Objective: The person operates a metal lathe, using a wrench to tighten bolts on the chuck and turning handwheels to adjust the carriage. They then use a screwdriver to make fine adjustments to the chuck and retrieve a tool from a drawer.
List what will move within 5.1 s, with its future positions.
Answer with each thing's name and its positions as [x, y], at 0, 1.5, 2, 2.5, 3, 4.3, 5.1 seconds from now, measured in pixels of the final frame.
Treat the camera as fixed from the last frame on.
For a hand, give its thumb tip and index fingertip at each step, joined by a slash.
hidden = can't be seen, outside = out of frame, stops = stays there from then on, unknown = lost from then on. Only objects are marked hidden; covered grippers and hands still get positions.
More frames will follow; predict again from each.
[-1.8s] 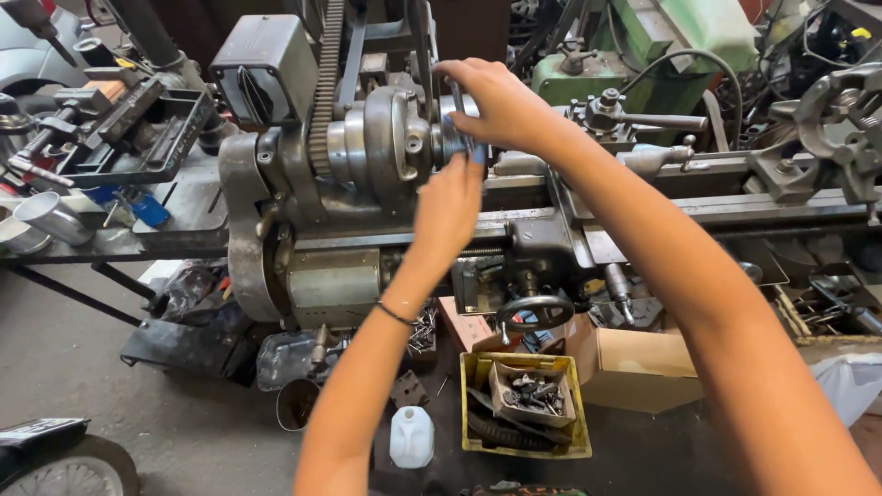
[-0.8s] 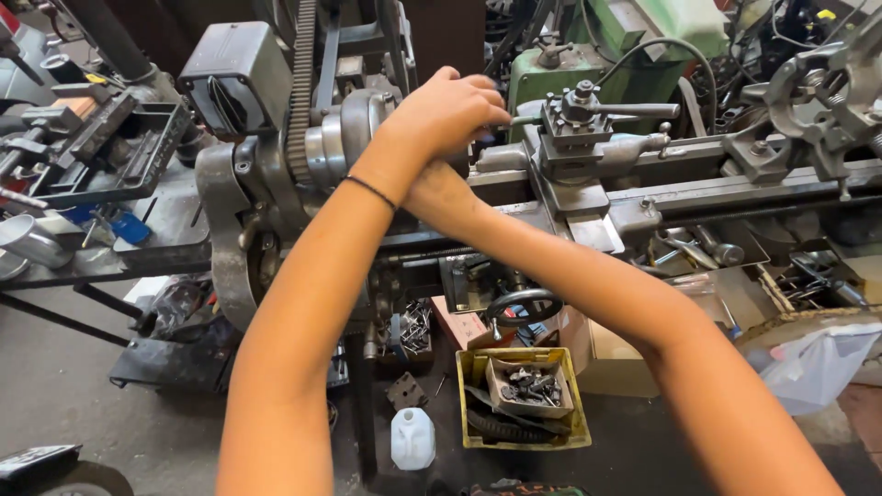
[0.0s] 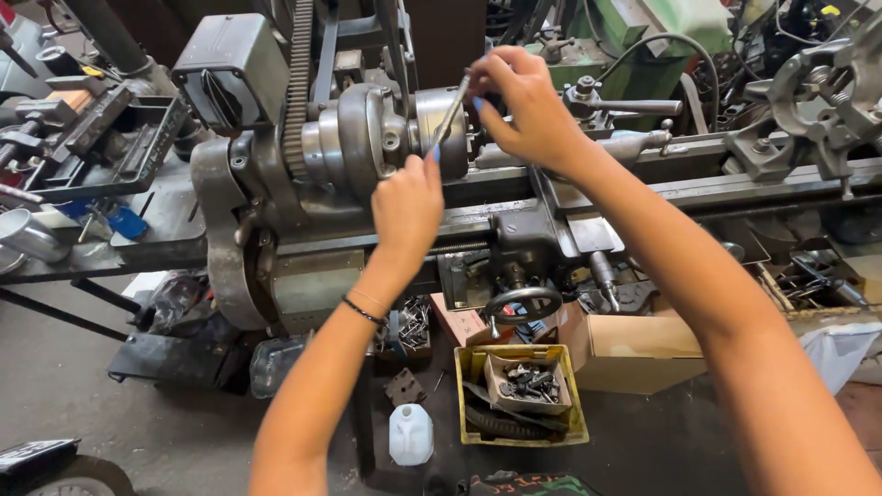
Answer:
steel engine valve: [475, 134] [488, 133] [499, 130] [518, 198] [544, 288] [533, 285] [530, 282]
left hand: [436, 156]/[422, 182] [448, 163]/[423, 182] [445, 166]/[421, 156] [512, 188]/[511, 144] [518, 293]/[528, 280] [507, 302]/[509, 279] [501, 294]/[507, 277]
right hand: [485, 107]/[471, 78] [517, 132]/[519, 134] [550, 118]/[540, 121] [564, 121]/[561, 123] [580, 229]/[574, 229] [550, 317]/[563, 242] [599, 336]/[578, 324]

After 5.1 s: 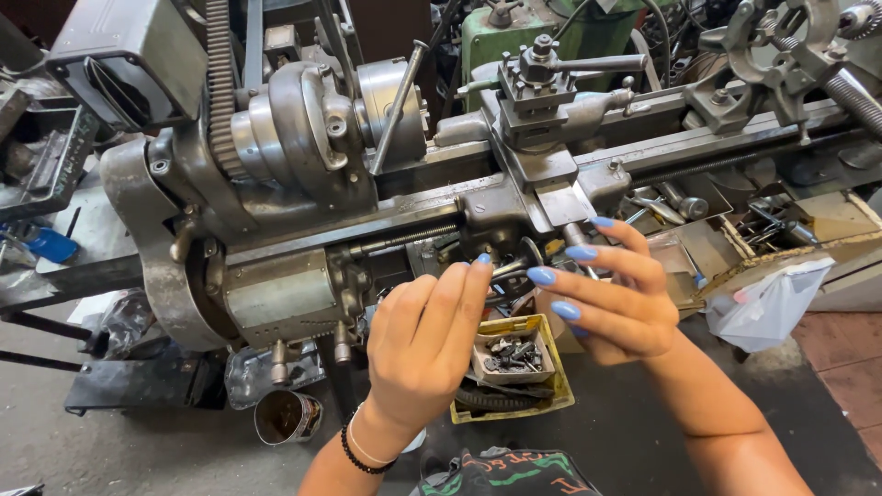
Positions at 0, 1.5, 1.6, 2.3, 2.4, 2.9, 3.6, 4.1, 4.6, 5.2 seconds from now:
steel engine valve: [507, 267] [504, 268] [503, 266] [472, 243] [471, 240] [482, 249] [466, 255] [474, 255] [477, 254] [490, 250]
left hand: [477, 286]/[481, 265] [473, 285]/[477, 271] [472, 279]/[475, 268] [447, 271]/[455, 255] [452, 270]/[462, 258] [478, 279]/[498, 301] [457, 261]/[485, 297] [464, 260]/[489, 292] [466, 260]/[492, 299] [483, 266]/[506, 299]
right hand: [586, 316]/[562, 306] [613, 279]/[554, 217] [619, 287]/[557, 223] [606, 271]/[543, 206] [590, 293]/[537, 213] [527, 311]/[497, 215] [536, 304]/[518, 200] [525, 306]/[512, 206] [517, 302]/[496, 219] [559, 312]/[536, 214]

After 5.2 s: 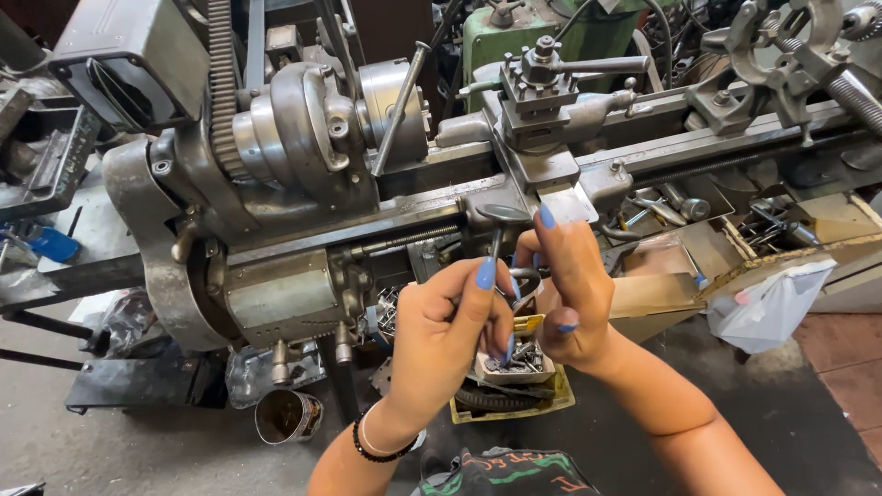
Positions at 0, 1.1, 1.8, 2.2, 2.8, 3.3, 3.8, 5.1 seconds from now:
steel engine valve: [495, 252] [522, 248] [525, 254] [515, 251] [521, 261] [519, 260] [517, 260] [528, 306]
left hand: [488, 269]/[510, 302] [502, 261]/[508, 255] [506, 267]/[512, 266] [497, 264]/[502, 259] [492, 271]/[503, 269] [490, 269]/[500, 270] [491, 272]/[498, 266] [505, 294]/[526, 301]
right hand: [565, 316]/[542, 217] [648, 202]/[521, 216] [665, 234]/[535, 235] [679, 259]/[565, 258] [596, 219]/[590, 199] [666, 293]/[552, 265] [654, 253]/[549, 199] [613, 384]/[559, 330]

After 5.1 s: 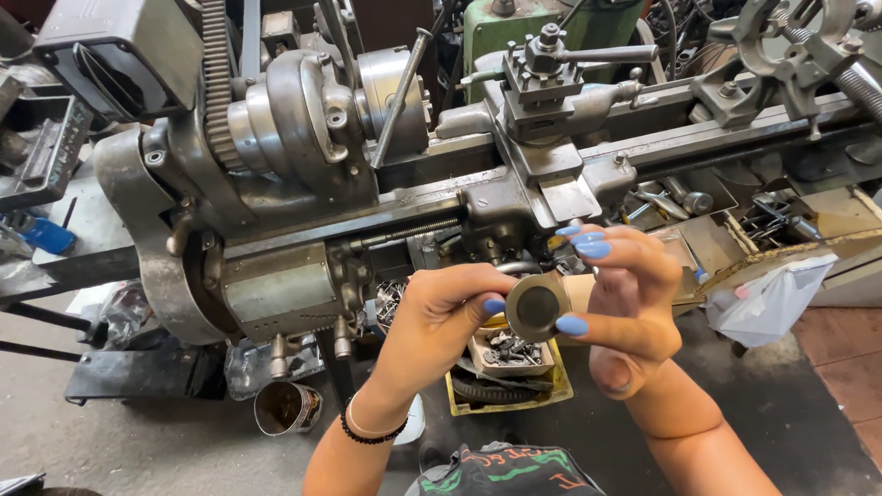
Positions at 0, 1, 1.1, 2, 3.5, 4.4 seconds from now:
steel engine valve: [531, 304] [493, 224] [487, 226] [473, 214] [398, 230] [469, 232]
carriage handwheel: [507, 274] [507, 274] [507, 274] [507, 274] [505, 284] [541, 270]
lathe carriage with tool post: [551, 163] [551, 163] [551, 163] [551, 163] [558, 166] [587, 154]
left hand: [508, 292]/[529, 299] [473, 236]/[481, 231] [465, 239]/[473, 233] [459, 219]/[464, 218] [384, 238]/[389, 237] [454, 243]/[453, 239]
right hand: [618, 385]/[562, 328] [577, 237]/[516, 198] [601, 228]/[538, 184] [601, 268]/[595, 285] [540, 283]/[545, 295] [485, 290]/[501, 303]

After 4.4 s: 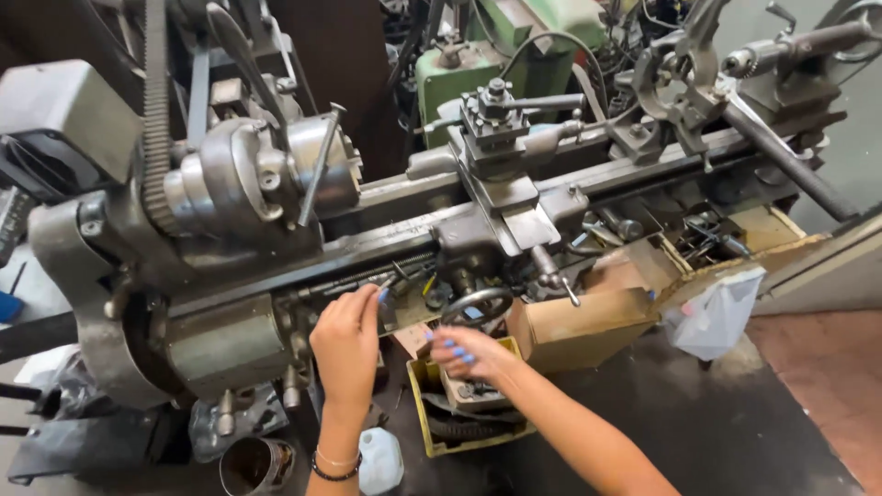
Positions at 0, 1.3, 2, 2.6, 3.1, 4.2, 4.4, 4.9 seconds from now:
T-handle chuck key: [320, 165] [320, 165] [320, 165] [320, 165] [320, 165] [328, 147] [310, 207] [302, 155]
steel engine valve: [391, 281] [439, 272] [399, 164] [396, 154] [374, 156] [362, 157] stops
carriage handwheel: [477, 309] [505, 297] [485, 303] stops
lathe carriage with tool post: [511, 197] [536, 186] stops
left hand: [377, 293]/[377, 289] [430, 284]/[427, 276] [394, 203]/[365, 170] [365, 225]/[358, 219] [390, 206]/[389, 191] [339, 188]/[328, 157] [348, 129]/[324, 96] [370, 185]/[379, 155]
right hand: [431, 330]/[447, 342] [482, 331]/[493, 366] [446, 163]/[437, 152] [433, 148]/[431, 138] [389, 151]/[383, 131] [365, 174]/[358, 139] stops

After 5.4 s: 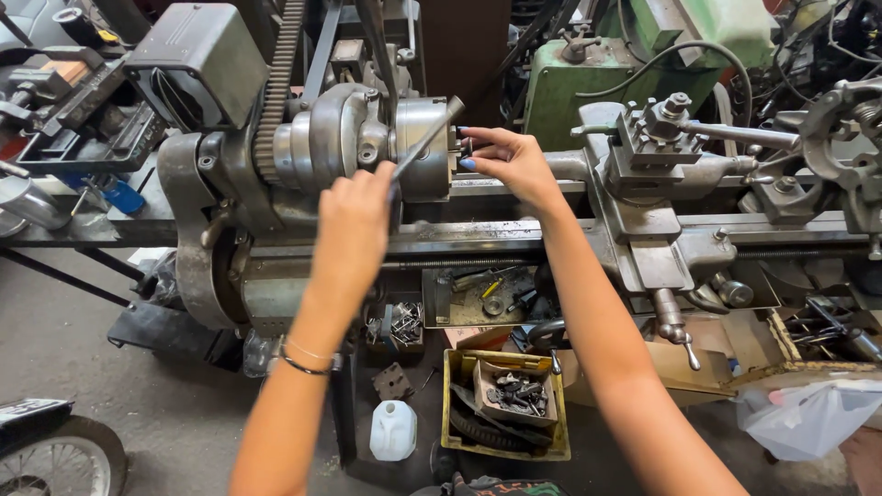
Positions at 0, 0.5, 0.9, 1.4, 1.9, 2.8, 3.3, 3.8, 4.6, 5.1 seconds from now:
T-handle chuck key: [418, 149] [416, 133] [415, 154] [414, 183] [430, 179] [422, 181] [418, 181] [421, 186] [405, 178] [405, 166]
round steel lathe chuck: [422, 149] [422, 149] [422, 140] stops
left hand: [383, 204]/[391, 169] [379, 92]/[402, 87] [454, 72]/[411, 57] [509, 147]/[483, 160] [422, 197]/[406, 170] [403, 179]/[404, 201] [405, 177]/[392, 180] [413, 159]/[398, 161] [319, 79]/[372, 117] [350, 43]/[381, 107]
right hand: [462, 167]/[464, 131] [465, 166]/[464, 133] [472, 165]/[471, 135] [465, 159]/[466, 137] [469, 168]/[470, 130] [432, 187]/[444, 157] [419, 191]/[456, 185] [414, 192]/[450, 204] [409, 191]/[439, 200] [411, 176]/[435, 193]

